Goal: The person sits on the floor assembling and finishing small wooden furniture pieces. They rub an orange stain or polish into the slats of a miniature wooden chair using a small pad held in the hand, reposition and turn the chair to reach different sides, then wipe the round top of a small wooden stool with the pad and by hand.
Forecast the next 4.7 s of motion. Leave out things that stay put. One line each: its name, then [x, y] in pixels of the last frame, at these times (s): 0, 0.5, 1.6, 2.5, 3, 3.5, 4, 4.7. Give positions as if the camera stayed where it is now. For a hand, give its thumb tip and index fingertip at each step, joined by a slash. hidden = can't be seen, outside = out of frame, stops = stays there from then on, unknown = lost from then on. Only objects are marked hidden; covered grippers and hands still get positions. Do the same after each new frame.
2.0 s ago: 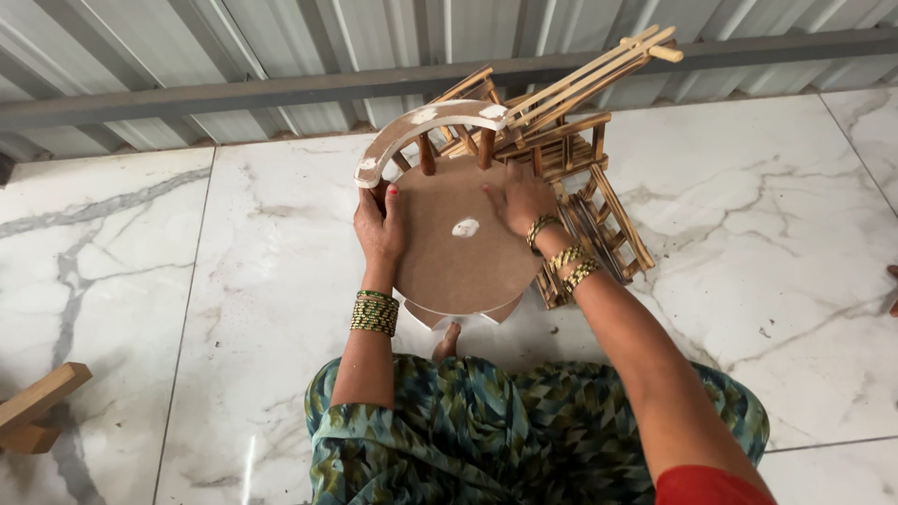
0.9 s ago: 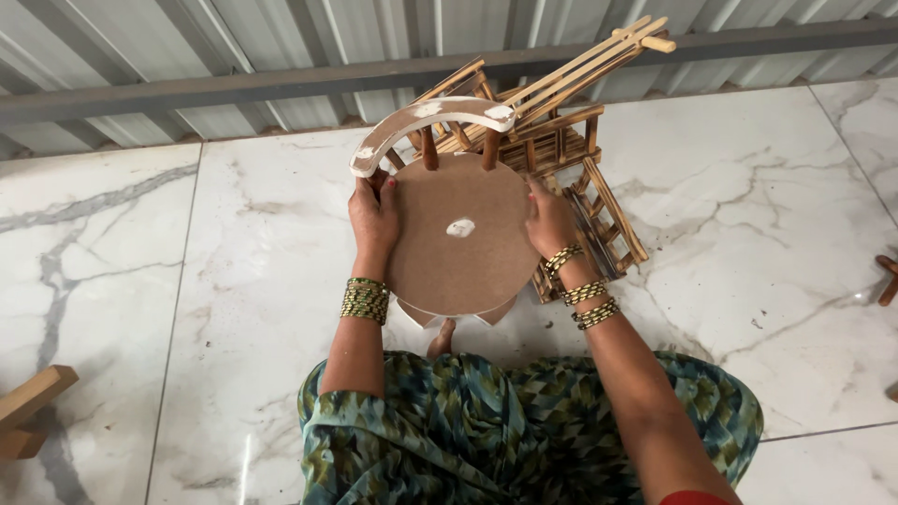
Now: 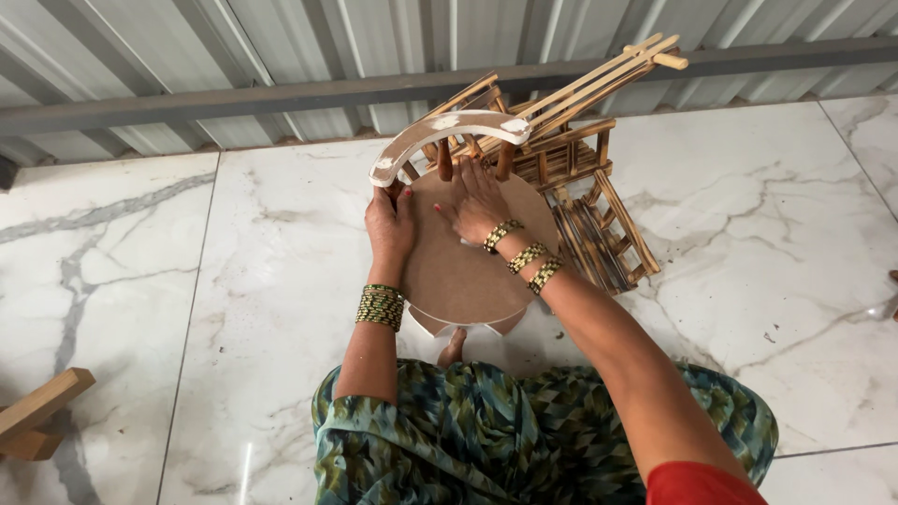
small round wooden stool with curved backrest: [467, 241] [463, 239] [465, 242] [467, 239] [468, 240] [467, 240] [466, 240] [437, 247]
small orange pad: hidden hidden hidden [501, 156] [509, 181] [532, 202] [555, 223] hidden
left hand: [405, 189]/[396, 179] [478, 232]/[433, 200] [466, 225]/[439, 192] [467, 225]/[436, 187] [469, 226]/[438, 186] [468, 226]/[435, 187] [470, 224]/[448, 179] [515, 265]/[477, 218]
right hand: [433, 202]/[453, 158] [443, 204]/[448, 158] [414, 139]/[413, 144] [483, 154]/[500, 149] [511, 181]/[512, 173] [500, 205]/[513, 177] [545, 227]/[542, 222] [514, 204]/[500, 189]

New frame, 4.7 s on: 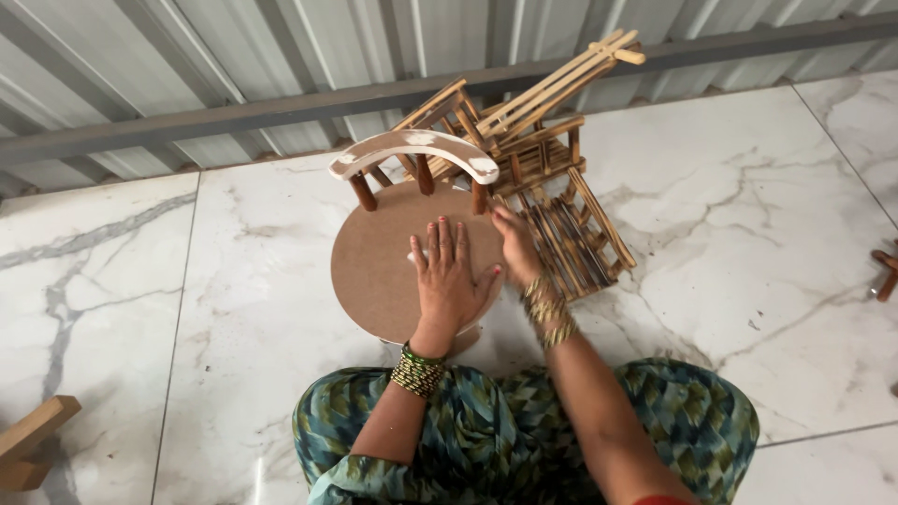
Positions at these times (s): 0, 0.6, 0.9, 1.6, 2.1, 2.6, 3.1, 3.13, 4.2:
left hand: [496, 267]/[455, 223] [499, 318]/[473, 257] [448, 320]/[432, 251] [482, 306]/[465, 243] [488, 270]/[476, 238] stops
right hand: [493, 206]/[479, 192] [478, 190]/[464, 179] [503, 216]/[493, 205] [481, 220]/[473, 219] [469, 187]/[454, 157] [463, 126]/[442, 106] [479, 166]/[460, 149] [474, 157]/[453, 141] [483, 220]/[469, 198]

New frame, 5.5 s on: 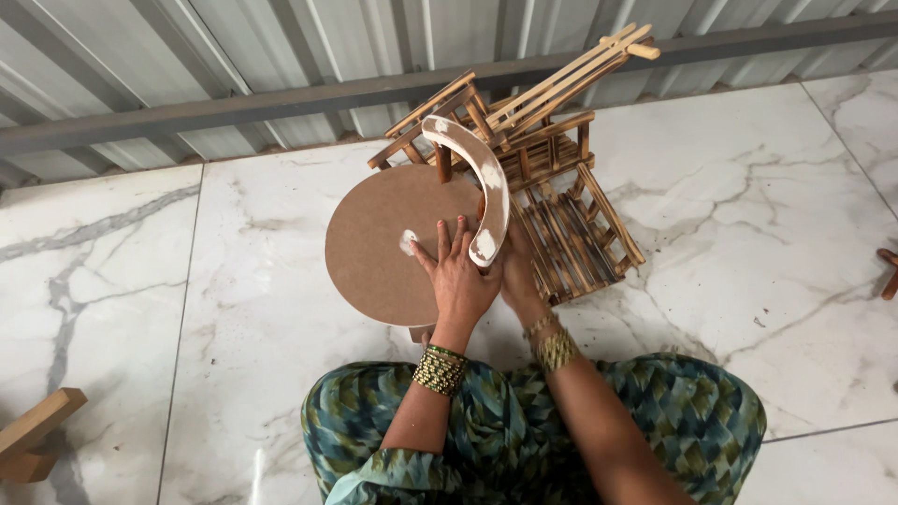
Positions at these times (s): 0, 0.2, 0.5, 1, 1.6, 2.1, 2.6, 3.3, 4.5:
small orange pad: hidden hidden [520, 257] hidden hidden [499, 207] hidden hidden hidden
left hand: [494, 261]/[475, 230] [498, 256]/[473, 226] [481, 272]/[476, 238] [482, 275]/[480, 239] [488, 256]/[479, 253] [441, 211]/[447, 225] [397, 198]/[403, 240] [379, 190]/[384, 230] [418, 201]/[410, 242]
right hand: [496, 227]/[488, 212] [505, 226]/[484, 213] [525, 253]/[514, 244] [482, 200]/[477, 193] [512, 224]/[497, 216] [512, 214]/[497, 198] [466, 236]/[455, 226] [405, 242]/[434, 226] [474, 299]/[472, 282]

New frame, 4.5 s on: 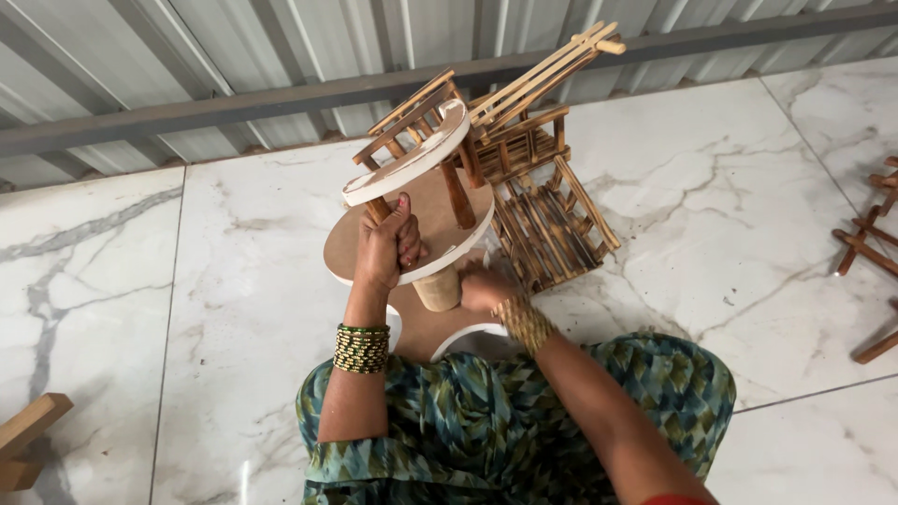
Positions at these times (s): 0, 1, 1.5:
small round wooden stool with curved backrest: [414, 236] [399, 242] [396, 241]
left hand: [403, 193]/[396, 234] [367, 204]/[364, 239] [352, 216]/[349, 253]
right hand: [460, 291]/[457, 275] [480, 304]/[466, 314] [465, 207]/[453, 212]

